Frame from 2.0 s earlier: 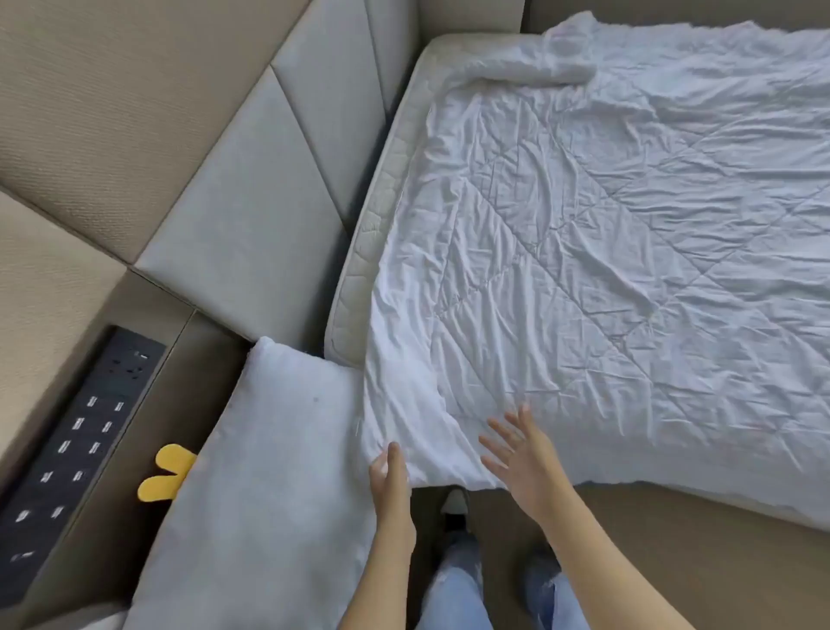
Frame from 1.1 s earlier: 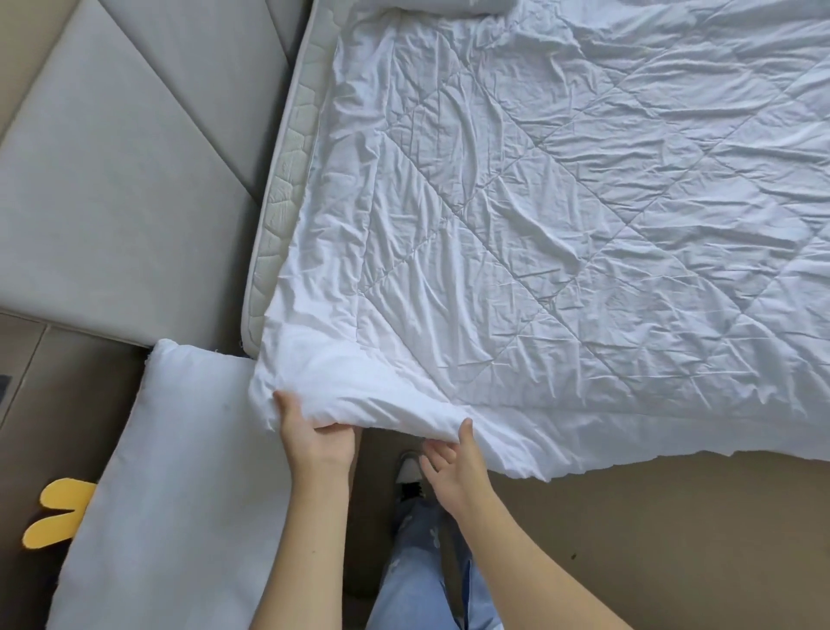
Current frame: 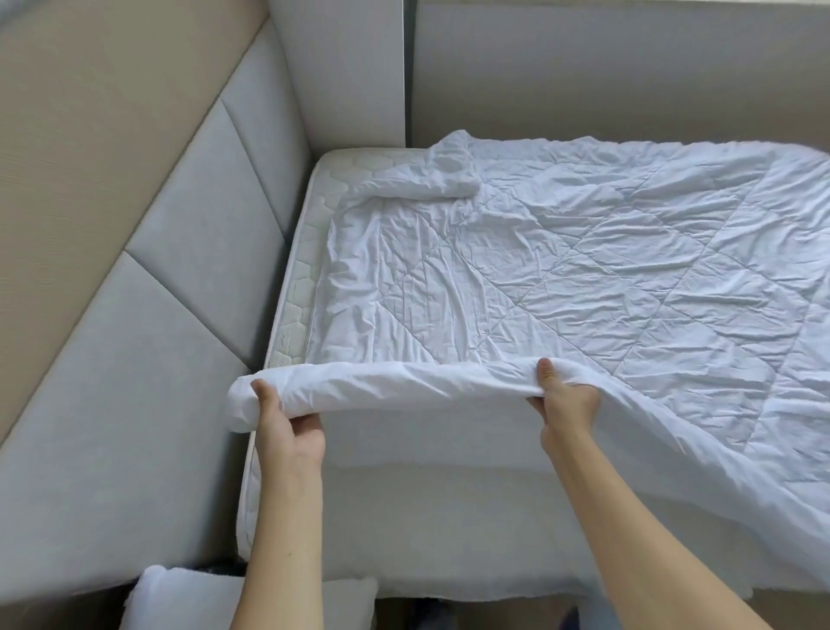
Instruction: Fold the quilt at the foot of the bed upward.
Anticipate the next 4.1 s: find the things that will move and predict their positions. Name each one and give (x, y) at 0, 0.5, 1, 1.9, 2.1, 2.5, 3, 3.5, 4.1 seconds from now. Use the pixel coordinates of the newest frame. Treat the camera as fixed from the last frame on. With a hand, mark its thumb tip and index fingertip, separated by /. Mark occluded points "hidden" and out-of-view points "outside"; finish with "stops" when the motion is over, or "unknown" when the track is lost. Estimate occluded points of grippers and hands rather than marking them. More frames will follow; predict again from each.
white quilt: (597, 312) (555, 262) (494, 238) (508, 267) stops
left hand: (258, 372)/(286, 372) (283, 267)/(295, 282) (314, 233)/(323, 249) (386, 291)/(363, 273) (394, 259)/(372, 238) (392, 237)/(365, 206) (418, 304)/(380, 252) (583, 389)/(532, 328) outside
right hand: (539, 361)/(544, 367) (523, 255)/(520, 262) (478, 213)/(476, 227) (437, 275)/(443, 258) (434, 258)/(442, 238) (439, 237)/(455, 208) (498, 313)/(528, 270) (653, 415)/(687, 372) outside

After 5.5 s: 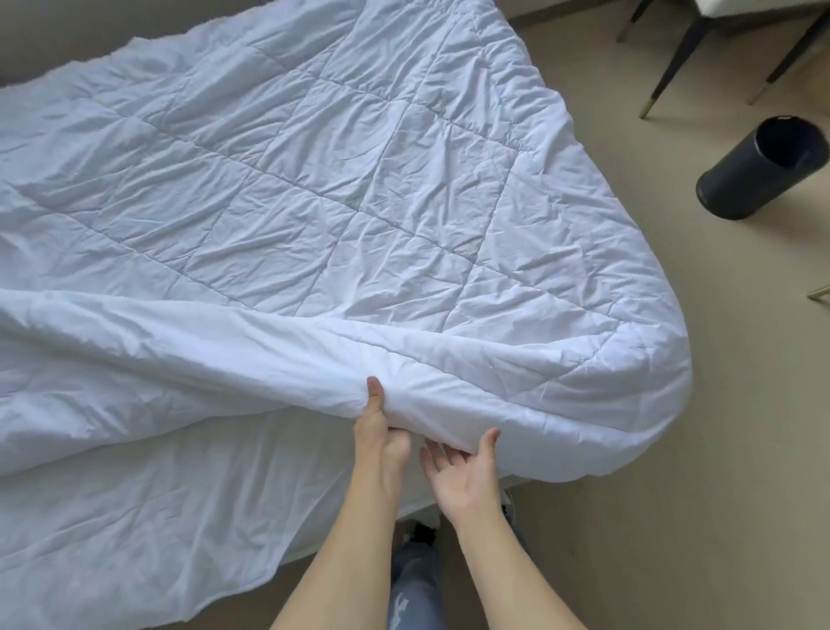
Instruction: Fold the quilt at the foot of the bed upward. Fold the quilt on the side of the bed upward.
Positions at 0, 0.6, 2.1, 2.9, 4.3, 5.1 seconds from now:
white quilt: (324, 247) (316, 218) (315, 177) (302, 145) stops
left hand: (379, 371)/(392, 382) (369, 320)/(371, 328) (331, 64)/(339, 92) (333, 33)/(289, 31) outside outside
right hand: (491, 423)/(445, 424) (652, 347)/(615, 342) (504, 20)/(500, 39) (403, 51)/(427, 19) outside outside

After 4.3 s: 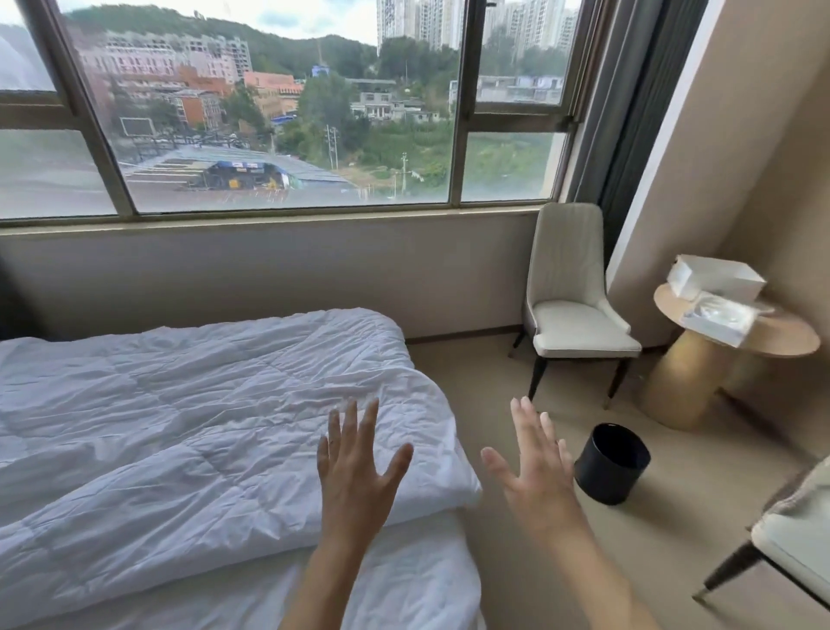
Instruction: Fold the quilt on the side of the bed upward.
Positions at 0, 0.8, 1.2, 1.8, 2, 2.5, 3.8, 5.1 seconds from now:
white quilt: (207, 448) (207, 448) (207, 448) (207, 448) (207, 448) (207, 448) (207, 448) (272, 395)
left hand: (408, 446)/(375, 396) (525, 305)/(497, 285) (493, 249)/(471, 234) (410, 223)/(388, 223) (377, 221)/(356, 225) (305, 231)/(291, 240) (349, 294)/(349, 302) (345, 289)/(339, 300)
right hand: (488, 448)/(515, 398) (572, 303)/(579, 283) (523, 246)/(529, 231) (431, 216)/(428, 209) (396, 213)/(391, 208) (312, 220)/(299, 220) (308, 303)/(315, 309) (316, 296)/(327, 303)

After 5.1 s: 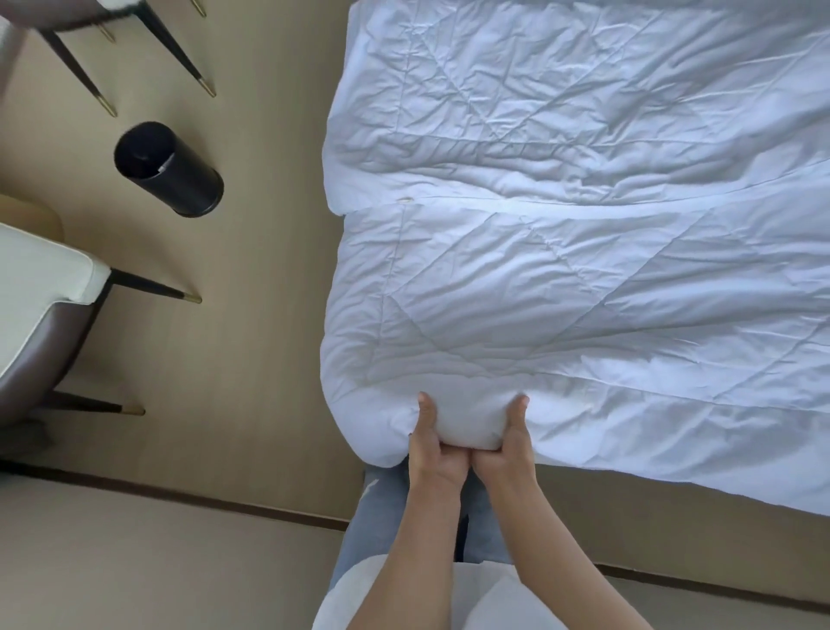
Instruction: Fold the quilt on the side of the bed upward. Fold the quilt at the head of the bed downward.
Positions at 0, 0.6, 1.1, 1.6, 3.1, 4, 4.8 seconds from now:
white quilt: (590, 240) (614, 230) (629, 148) (564, 113) (651, 119) stops
left hand: (431, 388)/(450, 390) (281, 293)/(321, 308) (285, 113)/(334, 169) outside/(360, 29) (467, 8)/outside outside outside
right hand: (516, 391)/(481, 395) (538, 319)/(516, 320) (556, 118)/(533, 142) outside (500, 20)/outside outside outside

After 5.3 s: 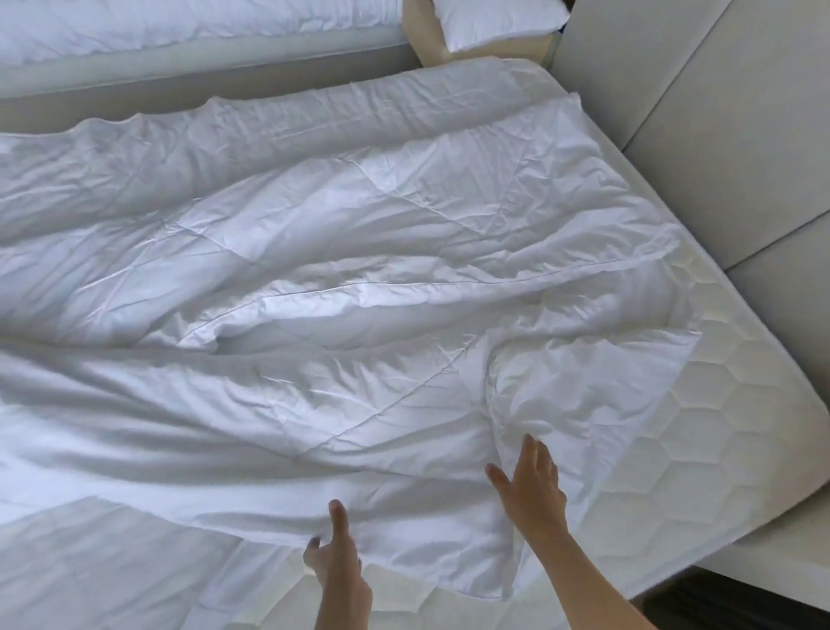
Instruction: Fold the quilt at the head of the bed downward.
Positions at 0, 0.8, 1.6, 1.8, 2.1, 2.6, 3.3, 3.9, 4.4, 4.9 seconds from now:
white quilt: (337, 344) (401, 342) (395, 323) (384, 322) (372, 333) (392, 345) (407, 363) (422, 284) (428, 218) (423, 236)
left hand: (339, 499)/(325, 539) (406, 531)/(347, 547) (334, 315)/(341, 331) (309, 259)/(323, 282) (343, 326)/(338, 333) (334, 415)/(332, 421) (322, 501)/(332, 522) (296, 233)/(304, 282) (308, 132)/(298, 155) (377, 219)/(351, 201)
right hand: (489, 463)/(533, 435) (644, 482)/(638, 478) (520, 300)/(492, 317) (485, 271)/(473, 291) (518, 270)/(493, 288) (551, 339)/(547, 341) (676, 482)/(648, 496) (818, 228)/(778, 246) (571, 71)/(574, 90) (496, 175)/(507, 158)

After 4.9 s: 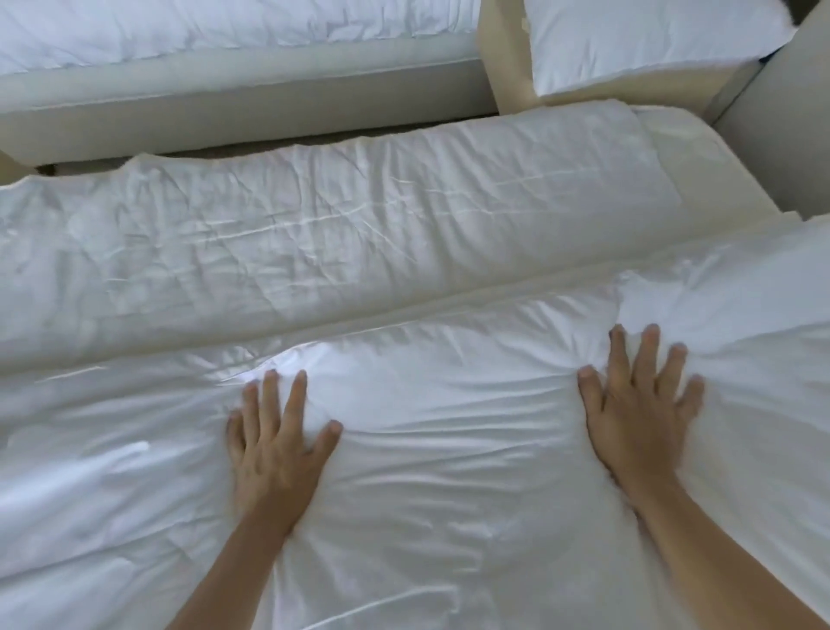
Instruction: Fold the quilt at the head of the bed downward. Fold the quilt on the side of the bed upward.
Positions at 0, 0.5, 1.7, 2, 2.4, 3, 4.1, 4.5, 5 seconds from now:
white quilt: (421, 461) (460, 443) (460, 443) (460, 443) (460, 443) (545, 571) outside outside outside
left hand: (333, 427)/(298, 378) outside (148, 475)/(135, 422) (389, 461)/(377, 414) outside/(705, 582) outside outside outside outside
right hand: (590, 371)/(620, 333) (393, 430)/(431, 370) (271, 427)/(280, 379) (479, 410)/(487, 363) outside outside outside outside/(314, 581) outside

